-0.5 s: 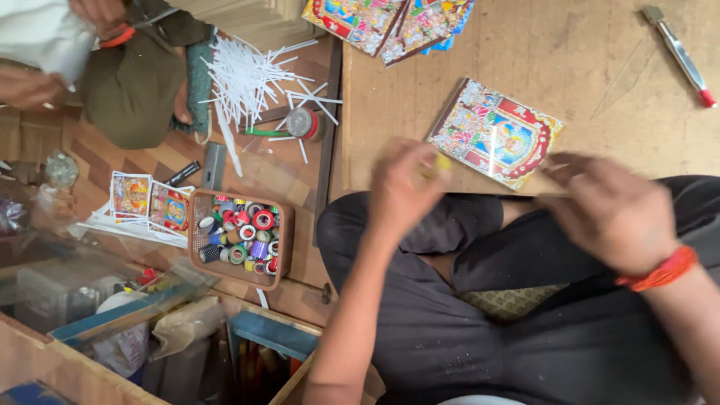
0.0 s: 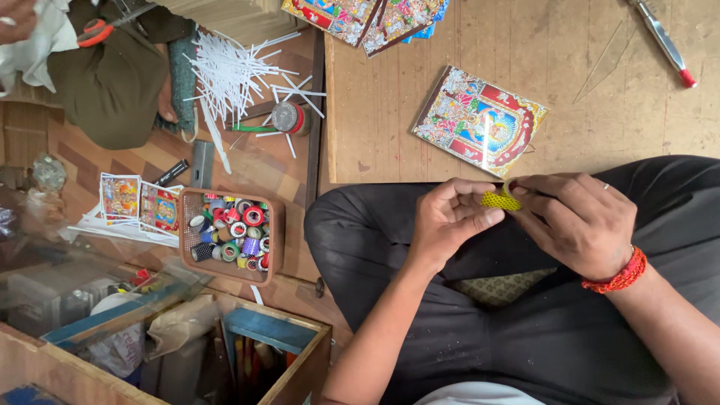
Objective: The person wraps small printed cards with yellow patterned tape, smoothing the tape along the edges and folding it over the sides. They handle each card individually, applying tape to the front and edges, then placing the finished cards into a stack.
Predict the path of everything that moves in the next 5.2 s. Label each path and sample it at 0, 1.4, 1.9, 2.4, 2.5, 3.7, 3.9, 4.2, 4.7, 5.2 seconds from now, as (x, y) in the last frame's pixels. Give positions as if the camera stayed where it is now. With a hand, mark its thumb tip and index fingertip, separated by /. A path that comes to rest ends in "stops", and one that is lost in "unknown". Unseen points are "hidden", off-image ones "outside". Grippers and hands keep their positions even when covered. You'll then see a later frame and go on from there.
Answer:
colorful printed card: (480, 120) (480, 120) (480, 120) (480, 120) (480, 120) (480, 120) (480, 120) (480, 120) (479, 128) (448, 155)
yellow patterned tape roll: (502, 200) (519, 208) (517, 207) (516, 207) (517, 207) (508, 197) (508, 197) (508, 197) (508, 197) hidden
left hand: (499, 214)/(492, 191) (413, 136)/(404, 137) (413, 136)/(402, 138) (415, 136)/(404, 138) (415, 137)/(404, 140) (499, 173)/(458, 112) (505, 177)/(468, 113) (422, 135)/(374, 88) (421, 133)/(422, 115) (407, 161)/(397, 149)
right hand: (515, 205)/(524, 197) (522, 221)/(505, 186) (520, 219)/(511, 189) (521, 221)/(512, 190) (522, 217)/(512, 189) (513, 177)/(502, 157) (514, 179)/(500, 156) (517, 180)/(502, 160) (514, 174)/(500, 157) (485, 181)/(477, 169)

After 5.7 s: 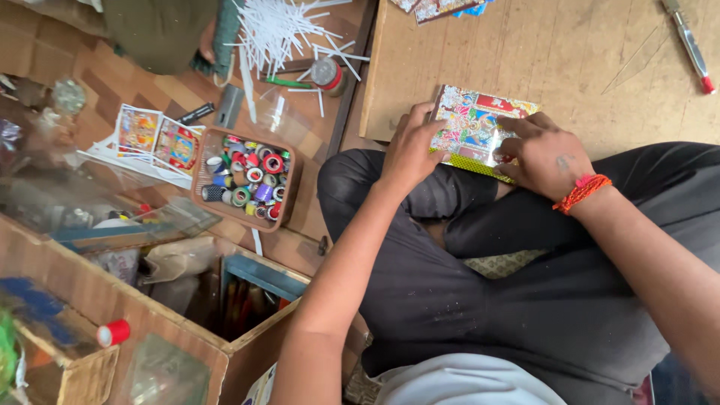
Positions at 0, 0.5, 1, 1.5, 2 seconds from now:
left hand: (447, 157)/(446, 123) (450, 165)/(449, 128) (443, 166)/(448, 131) (434, 159)/(450, 131) (416, 155)/(444, 136)
right hand: (500, 168)/(503, 157) (503, 179)/(504, 159) (496, 175)/(508, 160) (472, 171)/(476, 141) (441, 165)/(457, 122)

